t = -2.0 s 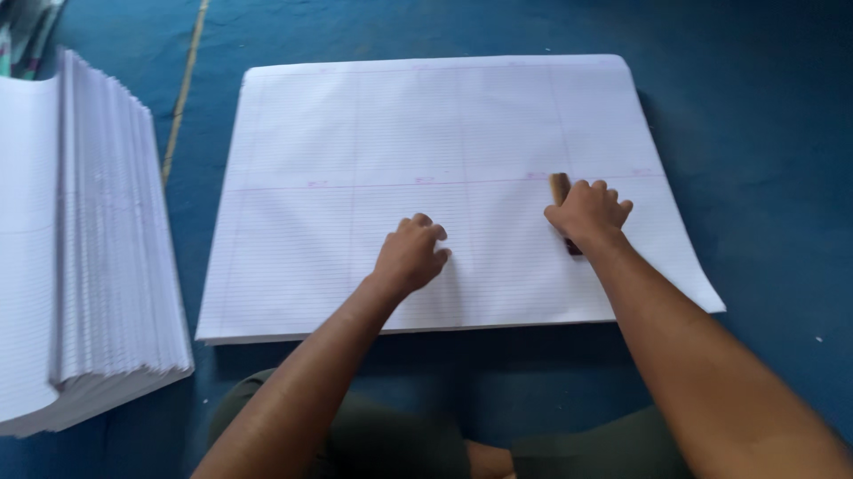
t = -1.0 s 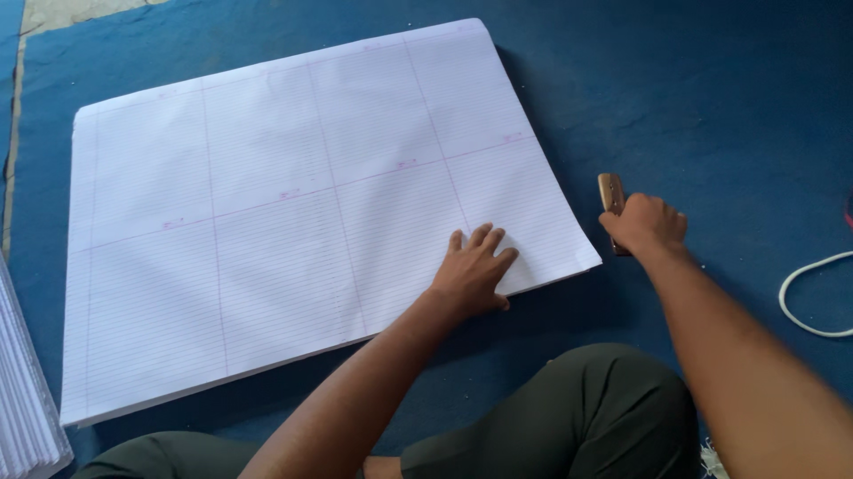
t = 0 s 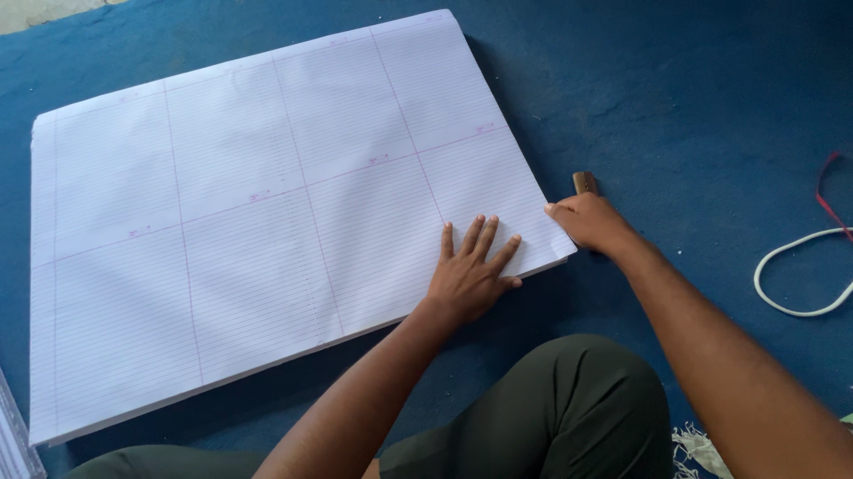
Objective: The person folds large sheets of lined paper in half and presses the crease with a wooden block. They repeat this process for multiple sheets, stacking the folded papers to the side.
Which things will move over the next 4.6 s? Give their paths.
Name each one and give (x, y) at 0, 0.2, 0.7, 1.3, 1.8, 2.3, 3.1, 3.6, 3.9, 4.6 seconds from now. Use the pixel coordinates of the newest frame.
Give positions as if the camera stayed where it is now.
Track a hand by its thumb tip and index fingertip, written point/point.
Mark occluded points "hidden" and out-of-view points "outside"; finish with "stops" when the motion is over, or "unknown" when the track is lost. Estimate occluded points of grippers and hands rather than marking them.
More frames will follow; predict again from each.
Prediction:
left hand: (524, 282)/(518, 240) (523, 282)/(519, 241) (526, 267)/(519, 241) (501, 215)/(505, 209) (492, 195)/(495, 193) (441, 168)/(447, 173) (400, 162)/(434, 161) (404, 151)/(429, 154) (457, 141)/(437, 145) (470, 142)/(435, 138)
right hand: (549, 208)/(551, 229) (547, 213)/(552, 235) (544, 224)/(554, 224) (544, 220)/(550, 236) (553, 246)/(566, 269) (523, 273)/(553, 288) (539, 298)/(565, 299) (540, 304)/(569, 304) (541, 305)/(567, 308) (543, 309)/(571, 313)

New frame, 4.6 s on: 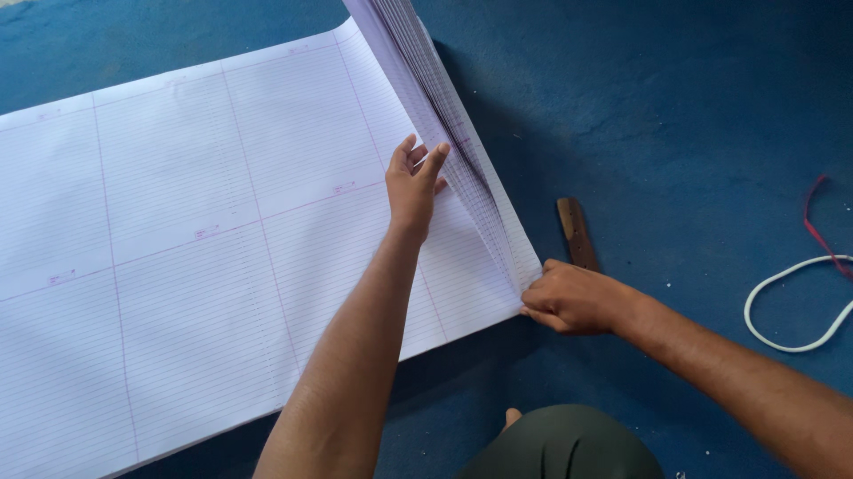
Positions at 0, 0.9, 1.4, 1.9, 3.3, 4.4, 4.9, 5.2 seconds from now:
left hand: (446, 144)/(410, 137) (462, 153)/(438, 142) (454, 161)/(427, 132) (463, 155)/(444, 148) (471, 159)/(445, 146) (449, 163)/(446, 168) (468, 155)/(419, 119) (466, 155)/(428, 126)
right hand: (523, 316)/(551, 320) (526, 317)/(551, 323) (525, 319)/(548, 324) (525, 318)/(548, 324) (526, 320)/(549, 324) (501, 164)/(506, 185) (492, 142)/(495, 153) (509, 184)/(513, 194)

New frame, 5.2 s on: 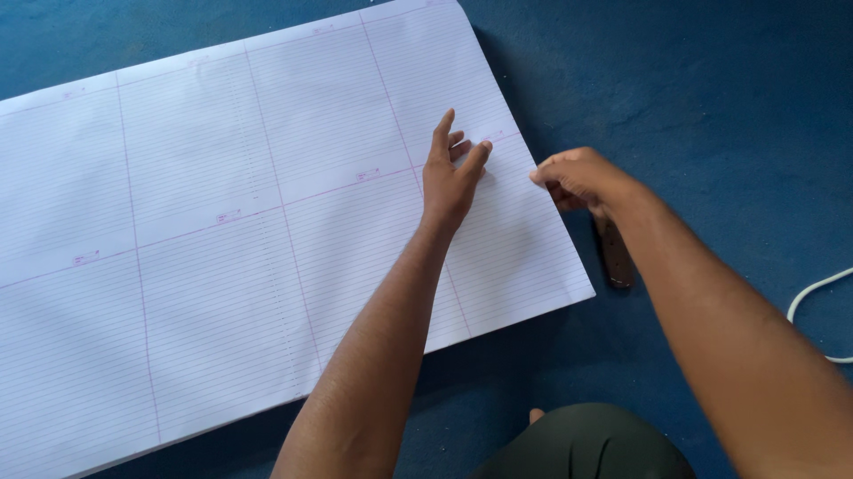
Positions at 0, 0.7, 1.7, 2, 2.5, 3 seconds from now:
bunch of large lined paper sheets: (281, 214) (291, 201) (318, 183) (320, 179) (281, 197) (249, 214)
left hand: (487, 143)/(449, 112) (504, 116)/(496, 142) (341, 172)/(341, 177) (286, 204)/(287, 206) (211, 230)/(211, 230) (123, 258)/(124, 255)
right hand: (530, 173)/(534, 184) (513, 148)/(526, 155) (376, 170)/(394, 164) (399, 170)/(417, 122) (362, 189)/(387, 124) (335, 199)/(363, 126)

